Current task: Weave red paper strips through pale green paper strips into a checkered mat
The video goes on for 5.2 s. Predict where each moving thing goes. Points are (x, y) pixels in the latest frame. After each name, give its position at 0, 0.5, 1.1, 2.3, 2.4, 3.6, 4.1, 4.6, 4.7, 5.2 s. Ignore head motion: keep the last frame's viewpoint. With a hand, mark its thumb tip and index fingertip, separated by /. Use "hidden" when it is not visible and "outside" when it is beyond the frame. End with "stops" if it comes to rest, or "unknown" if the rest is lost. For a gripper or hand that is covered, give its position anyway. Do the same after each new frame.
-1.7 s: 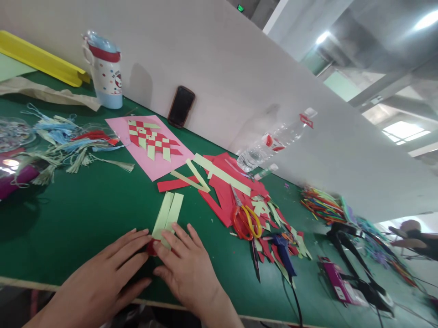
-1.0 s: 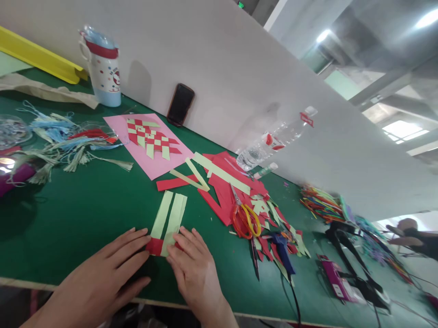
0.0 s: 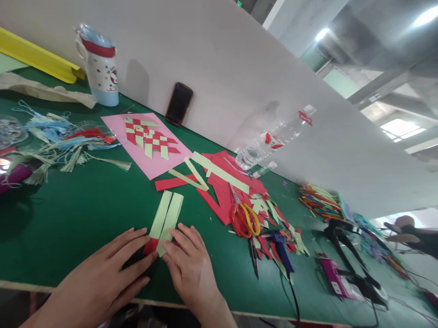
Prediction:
folded red paper strip: (153, 245) (172, 251) (172, 251) (173, 251) (172, 250) (172, 247) (178, 251) (176, 249) (178, 250) (180, 252)
folded pale green paper strip: (196, 173) (196, 173) (196, 173) (196, 173) (196, 173) (196, 173) (195, 172) (203, 174) (204, 183) (207, 227)
left hand: (147, 275)/(159, 253) (146, 274)/(160, 255) (146, 277)/(163, 256) (155, 299)/(162, 261) (153, 298)/(159, 262) (158, 298)/(164, 258) (163, 291)/(163, 255) (155, 280)/(163, 254) (158, 282)/(163, 255) (159, 251)/(158, 265)
right hand: (166, 252)/(161, 244) (182, 242)/(176, 231) (179, 242)/(172, 231) (176, 238)/(165, 230) (172, 243)/(163, 230) (166, 248)/(165, 221) (201, 201)/(193, 189) (202, 190)/(201, 188) (207, 200)/(203, 203) (213, 253)/(211, 263)

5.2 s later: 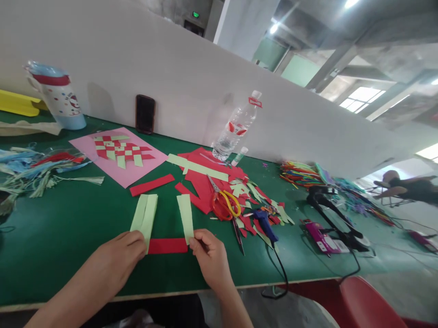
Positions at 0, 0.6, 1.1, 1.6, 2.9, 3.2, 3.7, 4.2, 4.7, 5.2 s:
folded pale green paper strip: (186, 218) (186, 216) (196, 222) (196, 226) (162, 227) (162, 227) (162, 226) (176, 224) (177, 220) (177, 220)
left hand: (139, 248)/(142, 262) (143, 245)/(156, 237) (143, 248)/(150, 250) (144, 248)/(150, 248) (144, 248)/(146, 252) stops
right hand: (191, 237)/(191, 248) (191, 239)/(186, 243) (205, 249)/(196, 252) (206, 252)/(198, 256) (190, 266)/(182, 260) (189, 260)/(183, 262) (184, 268)/(170, 276) (185, 265)/(174, 264) (179, 252)/(177, 256) (180, 247)/(179, 255)

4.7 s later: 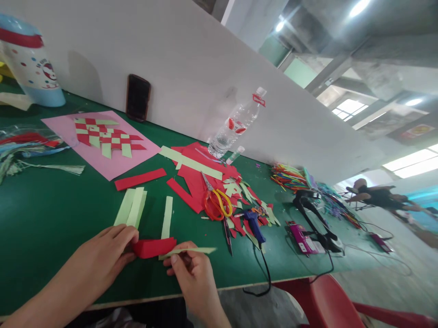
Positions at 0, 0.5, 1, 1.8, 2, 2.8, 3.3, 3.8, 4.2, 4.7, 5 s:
folded pale green paper strip: (124, 210) (124, 210) (124, 210) (124, 209) (123, 209) (124, 211) (125, 211) (123, 212) (124, 209) (130, 200) (126, 199)
folded pale green paper strip: (167, 220) (167, 219) (173, 223) (149, 211) (145, 213) (148, 214) (149, 215) (149, 215) (149, 215) (150, 214) (145, 209)
left hand: (130, 248)/(130, 253) (127, 247)/(129, 253) (128, 247)/(130, 251) (120, 252)/(124, 255) (118, 252)/(123, 256) (123, 258)/(128, 249) (130, 254)/(141, 242) (128, 254)/(142, 235) (139, 246)/(147, 237) (127, 236)/(147, 230) (130, 241)/(150, 231)
right hand: (167, 255)/(165, 258) (169, 250)/(167, 256) (163, 251)/(161, 253) (147, 234)/(154, 239) (145, 236)/(151, 239) unknown

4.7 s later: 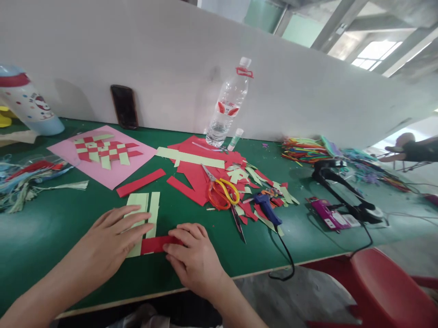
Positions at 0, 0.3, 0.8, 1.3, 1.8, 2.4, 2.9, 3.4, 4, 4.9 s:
folded red paper strip: (155, 244) (155, 244) (154, 244) (146, 244) (152, 245) stops
folded pale green paper strip: (131, 204) (129, 204) (128, 215) (127, 218) (128, 219) (133, 216) stops
folded pale green paper strip: (140, 210) (138, 209) (137, 223) (138, 222) (140, 223) (144, 221) stops
folded pale green paper strip: (153, 214) (148, 211) (150, 218) (151, 212) (151, 216) (155, 218) (158, 206) (158, 208) (158, 214) (157, 218)
left hand: (133, 238)/(153, 229) (140, 242)/(157, 231) (122, 262)/(138, 240) (126, 282)/(136, 253) (129, 287)/(138, 259) (127, 284)/(137, 253) (128, 284)/(135, 252) (126, 282)/(136, 255) (137, 292)/(144, 255) (138, 287)/(147, 257)
right hand: (167, 253)/(164, 251) (166, 253)/(163, 250) (163, 254)/(162, 244) (145, 248)/(144, 236) (166, 251)/(160, 250) (163, 252)/(157, 246) (144, 240)/(140, 231) (149, 230)/(143, 226) (152, 231)/(151, 227) (155, 256)/(167, 246)

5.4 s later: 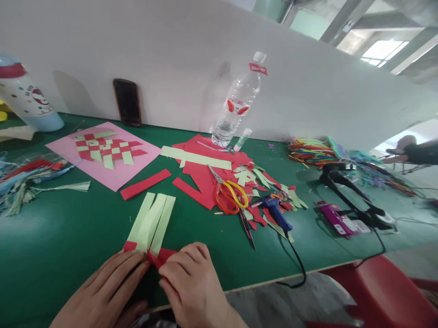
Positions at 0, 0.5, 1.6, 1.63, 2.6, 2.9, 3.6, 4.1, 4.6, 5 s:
folded red paper strip: (157, 258) (158, 257) (156, 251) (155, 251) (130, 262) (129, 276) (155, 314) (147, 288) (148, 276) (149, 244)
folded pale green paper strip: (141, 219) (141, 218) (140, 219) (141, 219) (140, 231) (138, 242) (131, 259) (133, 251) (134, 246) (141, 221)
folded pale green paper strip: (151, 223) (151, 223) (151, 223) (151, 223) (152, 234) (150, 247) (147, 266) (148, 253) (149, 248) (154, 225)
folded pale green paper strip: (163, 224) (163, 222) (163, 222) (162, 222) (165, 233) (165, 242) (162, 257) (161, 252) (161, 248) (164, 234)
left hand: (143, 296)/(150, 263) (143, 295)/(152, 265) (145, 295)/(154, 267) (145, 295)/(154, 266) (146, 315)/(155, 278) (123, 318)/(143, 295) (121, 321)/(143, 304) (137, 286)/(139, 294) (139, 281)/(145, 278) (146, 242)/(144, 245)
right hand: (160, 276)/(161, 277) (172, 263)/(167, 251) (157, 278)/(149, 261) (155, 280)/(148, 263) (150, 301)/(149, 270) (153, 316)/(146, 291) (162, 313)/(152, 307) (167, 282)/(154, 282) (171, 265)/(157, 265) (170, 236)/(159, 236)

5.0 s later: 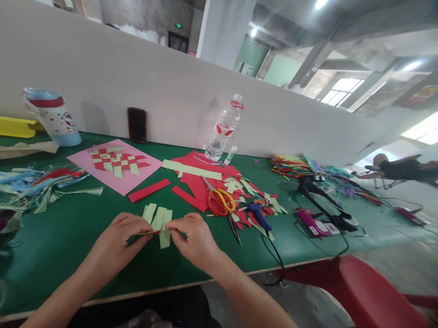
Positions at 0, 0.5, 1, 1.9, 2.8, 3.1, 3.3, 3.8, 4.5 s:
folded red paper strip: (154, 233) (157, 223) (154, 255) stops
folded pale green paper strip: (149, 215) (145, 202) (137, 227) stops
folded pale green paper strip: (158, 219) (153, 208) (148, 231) stops
folded pale green paper strip: (166, 226) (165, 210) (159, 226) stops
left hand: (153, 230)/(149, 236) (139, 221)/(148, 221) (123, 284)/(140, 264) (146, 290)/(156, 262) (138, 291)/(148, 270) (141, 290)/(151, 271) (144, 289)/(154, 269) stops
right hand: (171, 228)/(162, 228) (167, 221)/(158, 224) (160, 269)/(156, 257) (160, 251)/(157, 241) (158, 255)/(156, 240) (158, 254)/(156, 240) (159, 254)/(157, 239) (167, 262)/(165, 243) (157, 264)/(154, 245)

